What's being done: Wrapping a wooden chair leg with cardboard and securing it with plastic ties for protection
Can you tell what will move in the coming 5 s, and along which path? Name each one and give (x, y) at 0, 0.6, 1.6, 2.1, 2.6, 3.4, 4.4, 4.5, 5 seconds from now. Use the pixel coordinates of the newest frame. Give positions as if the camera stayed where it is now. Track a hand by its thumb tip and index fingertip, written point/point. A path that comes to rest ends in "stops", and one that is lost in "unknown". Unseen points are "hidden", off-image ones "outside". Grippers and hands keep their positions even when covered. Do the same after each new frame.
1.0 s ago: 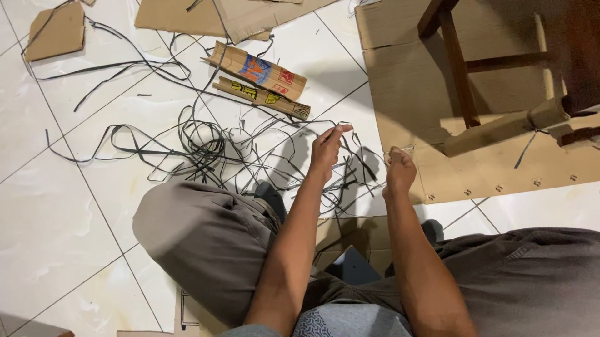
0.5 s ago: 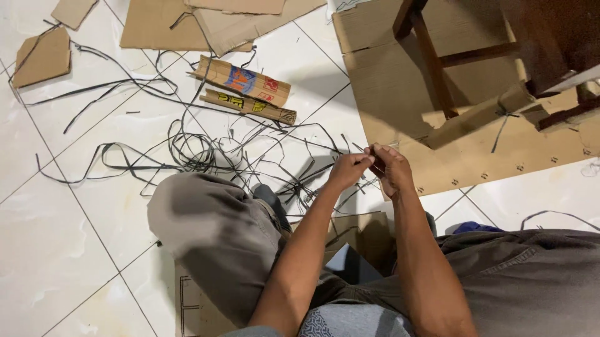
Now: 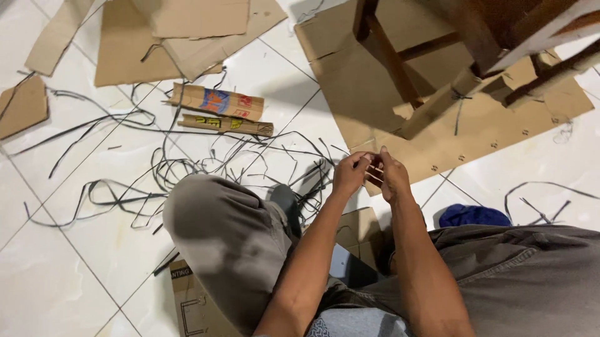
thin light-colored plastic tie: (373, 169) (382, 160) (399, 173) (400, 172) (395, 170) (429, 134) (433, 109) (433, 115) (422, 138)
left hand: (368, 157)/(371, 156) (374, 157)/(374, 155) (399, 175)/(405, 155) (401, 181)/(394, 154) (401, 184)/(393, 156) (396, 149)/(391, 133) (408, 105)/(407, 100) (405, 112)/(404, 110) (407, 130)/(406, 134)
right hand: (384, 147)/(374, 155) (394, 163)/(393, 168) (401, 164)/(400, 167) (408, 164)/(409, 163) (394, 167)/(401, 164) (474, 123)/(478, 117) (471, 107)/(473, 111) (461, 116)/(464, 121) (434, 139)/(434, 145)

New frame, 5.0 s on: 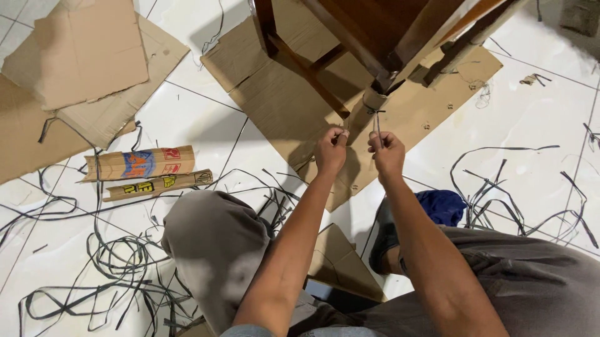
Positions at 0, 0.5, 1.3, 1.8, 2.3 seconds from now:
left hand: (344, 131)/(345, 135) (357, 139)/(358, 142) (355, 152)/(356, 149) (356, 152)/(355, 146) (351, 148)/(354, 143)
right hand: (371, 133)/(373, 138) (360, 149)/(358, 153) (359, 138)/(361, 136) (357, 138)/(359, 139) (361, 142)/(360, 137)

